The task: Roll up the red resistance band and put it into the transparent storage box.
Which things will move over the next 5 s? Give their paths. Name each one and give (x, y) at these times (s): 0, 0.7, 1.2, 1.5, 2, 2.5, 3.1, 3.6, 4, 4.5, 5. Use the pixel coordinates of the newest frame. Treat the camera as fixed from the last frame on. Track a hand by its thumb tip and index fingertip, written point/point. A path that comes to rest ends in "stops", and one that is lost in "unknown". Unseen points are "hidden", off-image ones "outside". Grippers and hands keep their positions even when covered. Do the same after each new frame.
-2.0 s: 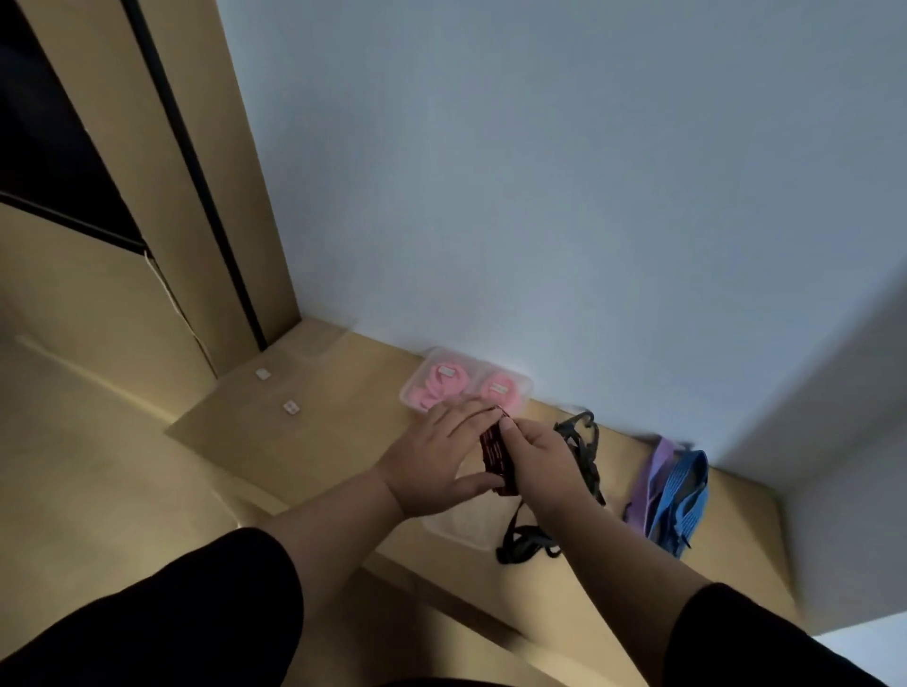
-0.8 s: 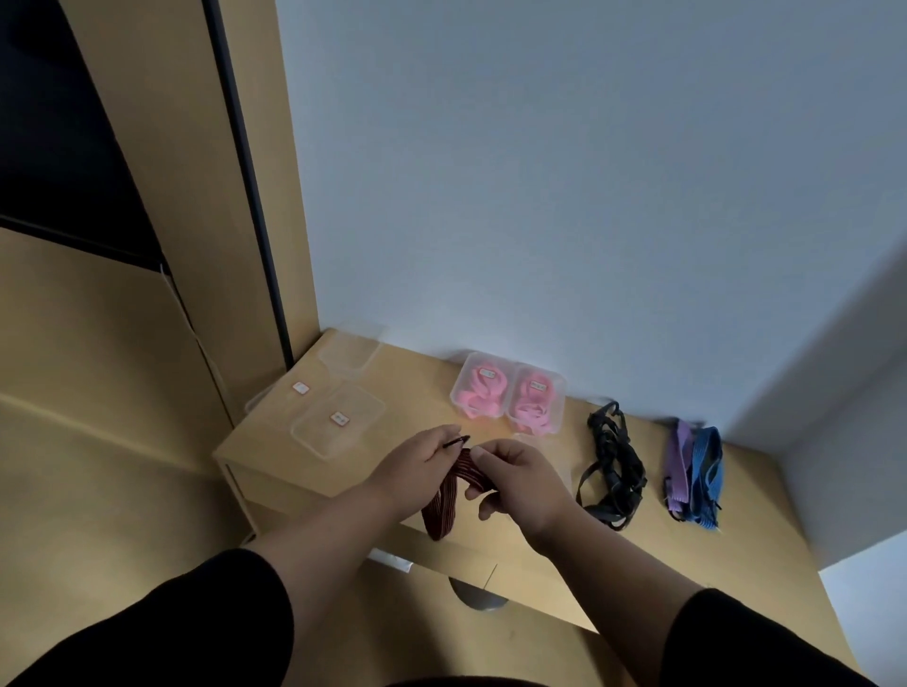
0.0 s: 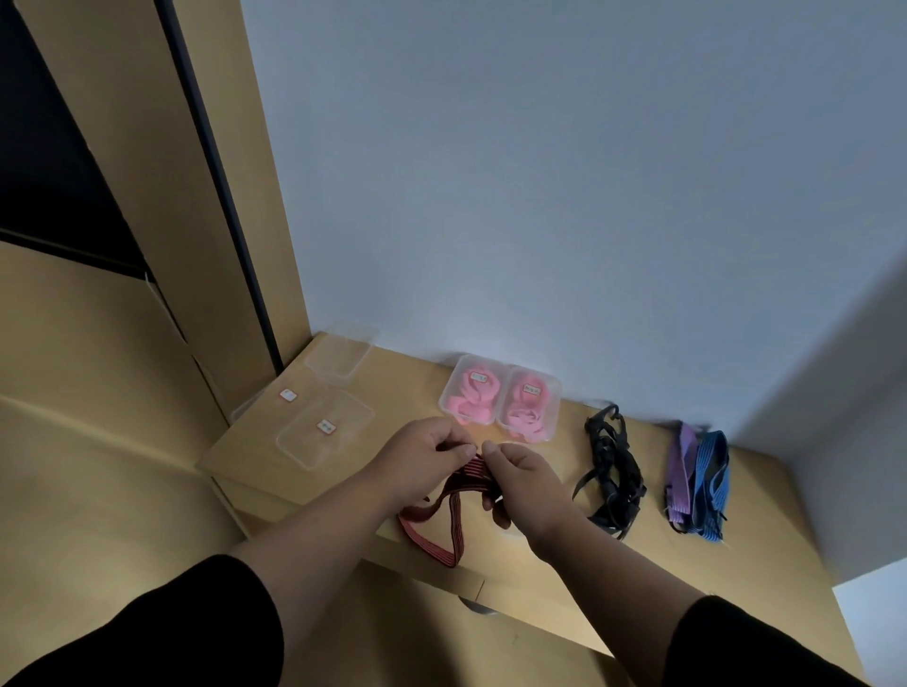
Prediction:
red striped resistance band: (468, 479) (459, 473) (452, 466) (442, 468) (457, 477) (456, 486) (446, 496) (457, 498) (449, 477) (454, 480) (452, 468)
left hand: (469, 447)/(473, 450) (467, 454)/(481, 448) (444, 408)/(438, 409) (427, 412)/(420, 420) (423, 425)/(450, 412) (436, 426)/(443, 423) (433, 435)/(439, 421) (429, 452)/(449, 433) (446, 473)/(458, 431) (447, 482)/(455, 484) (447, 464)/(449, 471)
right hand: (483, 442)/(476, 476) (480, 412)/(477, 442) (450, 432)/(430, 447) (440, 418)/(416, 451) (443, 410)/(428, 450) (442, 435)/(433, 469) (438, 458)/(421, 480) (446, 439)/(425, 471) (460, 486)/(453, 496) (466, 472)/(455, 478) (464, 485)/(456, 473)

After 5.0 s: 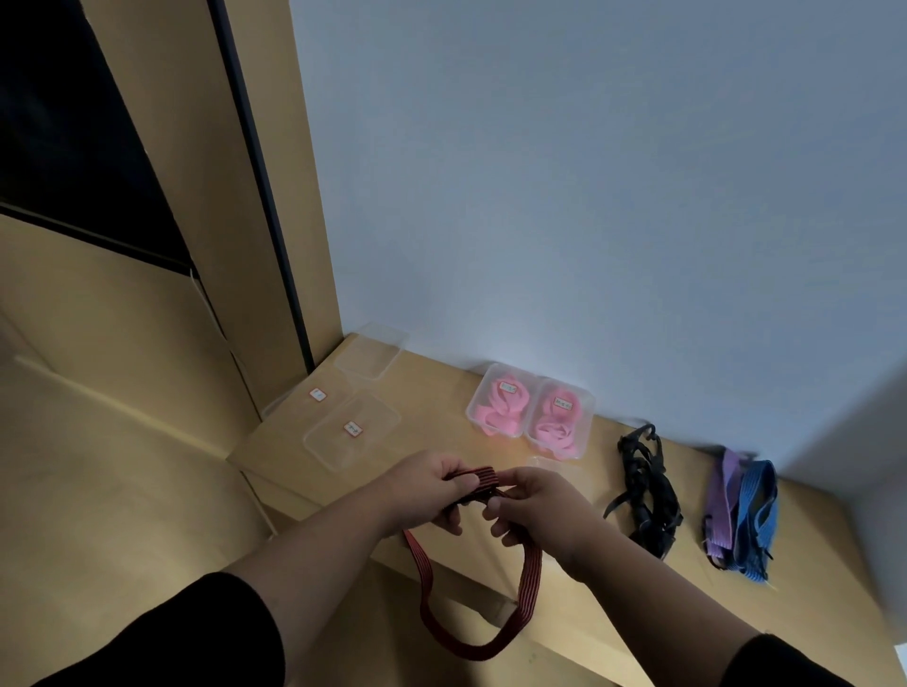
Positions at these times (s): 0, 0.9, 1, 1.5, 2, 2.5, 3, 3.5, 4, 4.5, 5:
red striped resistance band: (479, 484) (506, 519) (502, 495) (495, 491) (502, 500) (511, 478) (504, 473) (507, 472) (507, 458) (493, 461) (505, 452)
left hand: (474, 480)/(476, 488) (489, 497)/(491, 486) (492, 494)/(492, 476) (476, 476)/(493, 459) (474, 482)/(501, 456) (484, 480)/(495, 466) (481, 485)/(494, 442) (480, 465)/(491, 457) (483, 470)/(483, 441) (474, 470)/(474, 464) (476, 463)/(478, 445)
right hand: (491, 504)/(483, 490) (497, 478)/(483, 490) (503, 477)/(493, 476) (496, 485)/(487, 495) (504, 472)/(480, 487) (505, 476)/(493, 498) (509, 473)/(495, 486) (495, 480)/(489, 507) (508, 460)/(494, 483) (487, 479)/(484, 501) (501, 459)/(491, 473)

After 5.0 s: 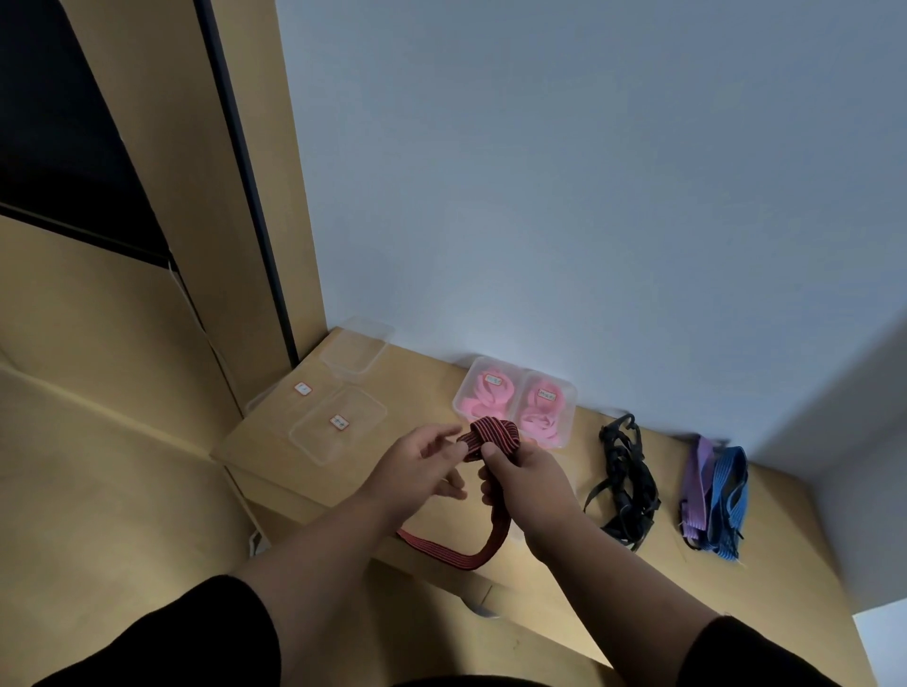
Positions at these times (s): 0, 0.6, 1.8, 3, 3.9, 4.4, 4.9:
red striped resistance band: (492, 439) (479, 453) (480, 467) (461, 463) (449, 474) (422, 453) (420, 460)
left hand: (464, 450)/(466, 432) (456, 453)/(457, 455) (454, 457)/(454, 461) (446, 471)/(449, 438) (436, 470)/(448, 442) (425, 469)/(419, 434) (399, 470)/(423, 437)
right hand: (488, 446)/(479, 459) (473, 473)/(461, 492) (475, 444)/(453, 476) (460, 472)/(451, 471) (448, 444)/(453, 444) (441, 475)/(441, 445) (428, 483)/(413, 493)

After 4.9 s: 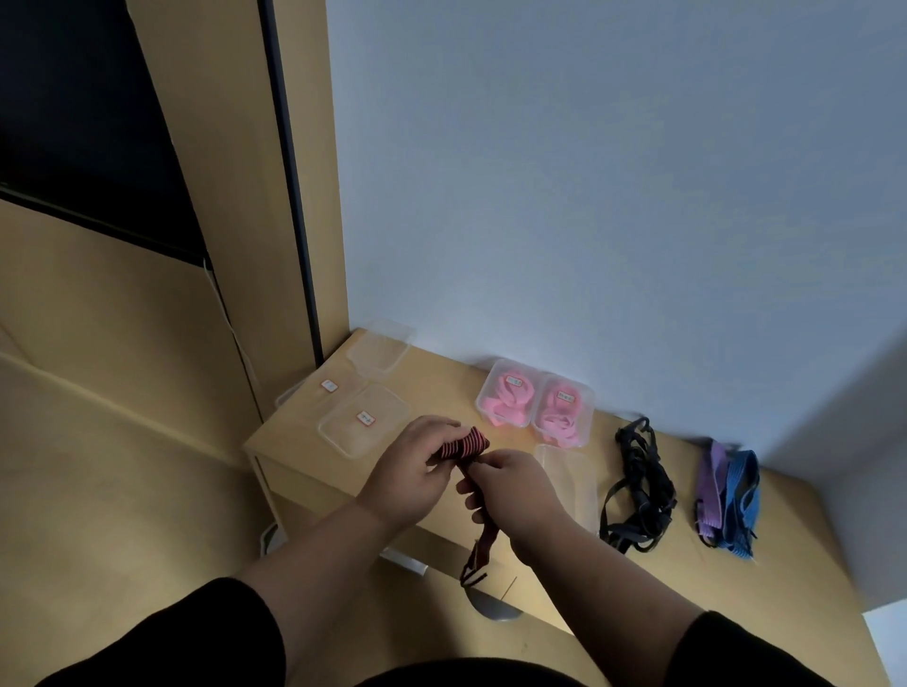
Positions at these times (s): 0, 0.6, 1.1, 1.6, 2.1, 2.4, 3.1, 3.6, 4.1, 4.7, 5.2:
red striped resistance band: (463, 448) (474, 446) (465, 455) (476, 461) (488, 453) (481, 453) (487, 461) (486, 466) (494, 476) (495, 503) (496, 486)
left hand: (443, 458)/(466, 427) (460, 457)/(461, 420) (479, 465)/(462, 442) (477, 451)/(459, 451) (484, 458)/(490, 460) (488, 460)/(470, 436) (505, 468)/(483, 451) (504, 474)/(501, 469) (498, 469)/(492, 474) (503, 526)/(497, 500) (508, 505)/(503, 451)
right hand: (473, 469)/(458, 478) (484, 464)/(471, 477) (490, 472)/(486, 464) (459, 479)/(489, 487) (478, 464)/(478, 476) (477, 505)/(487, 479) (505, 469)/(493, 457) (509, 477)/(506, 446) (523, 476)/(506, 478) (526, 476)/(521, 499) (506, 500)/(516, 447)

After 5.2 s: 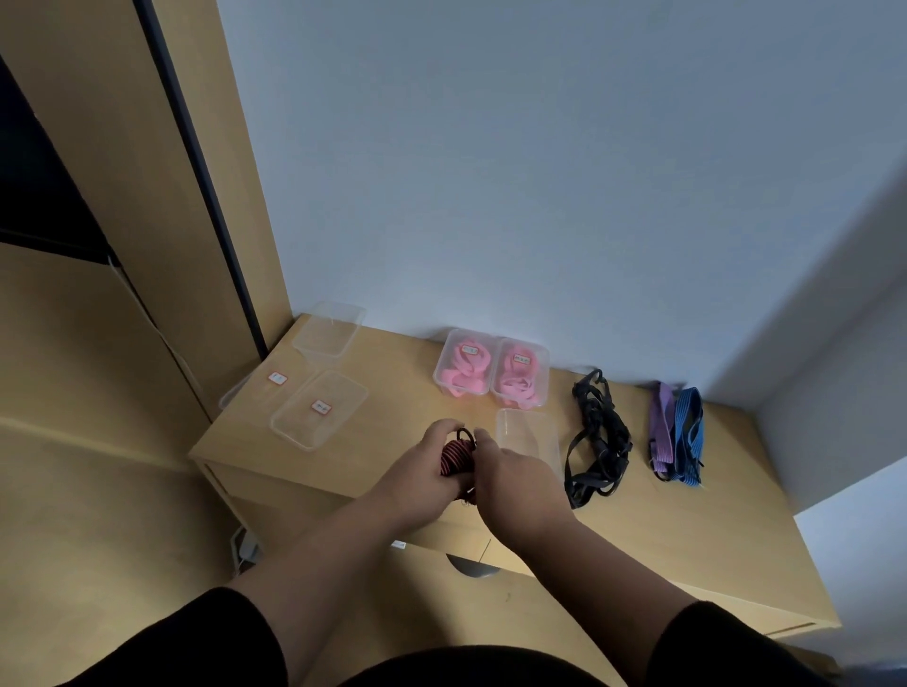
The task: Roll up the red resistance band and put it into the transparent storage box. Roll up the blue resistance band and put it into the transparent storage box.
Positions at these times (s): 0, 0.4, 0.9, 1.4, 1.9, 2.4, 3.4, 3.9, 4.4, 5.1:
red striped resistance band: (458, 458) (449, 452) (485, 453) (523, 434) stops
blue striped resistance band: (689, 435) (689, 435) (689, 435) (689, 435) (689, 435) (689, 435) (689, 431) (686, 428) (716, 398) (626, 342)
left hand: (471, 474)/(462, 422) (457, 466)/(466, 427) (479, 454)/(480, 438) (519, 440)/(516, 420) (524, 431)/(522, 427) (508, 423)/(503, 414) (666, 444)/(662, 453) (672, 440)/(669, 450) (686, 408)/(685, 422) (622, 368)/(627, 355)
right hand: (469, 470)/(474, 417) (469, 477)/(459, 416) (494, 453)/(512, 419) (536, 445)/(534, 415) (537, 435)/(533, 421) (536, 429)/(532, 416) (687, 450)/(698, 452) (684, 449)/(693, 455) (715, 419)/(717, 418) (638, 345)/(631, 341)

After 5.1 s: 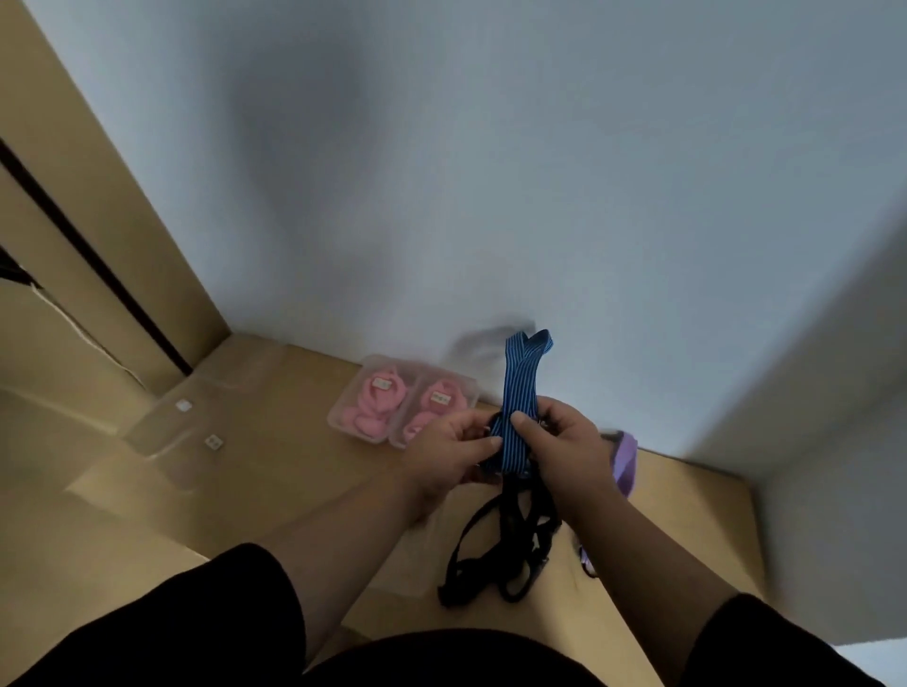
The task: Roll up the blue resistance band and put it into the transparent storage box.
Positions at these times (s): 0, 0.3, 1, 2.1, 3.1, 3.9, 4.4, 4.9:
blue striped resistance band: (520, 404) (456, 396) (244, 469) (119, 564) (173, 583) (168, 564) (188, 593) (194, 558)
left hand: (496, 444)/(509, 426) (427, 442)/(441, 426) (169, 472)/(191, 469) (48, 571)/(76, 537) (127, 550)/(155, 511) (143, 544)/(161, 526) (153, 555)/(182, 527) (142, 545)/(171, 511)
right hand: (520, 415)/(511, 409) (459, 415)/(445, 408) (266, 509)/(244, 491) (110, 586)/(79, 568) (146, 576)/(132, 594) (148, 564)/(124, 591) (141, 540)/(139, 600) (166, 573)/(155, 594)

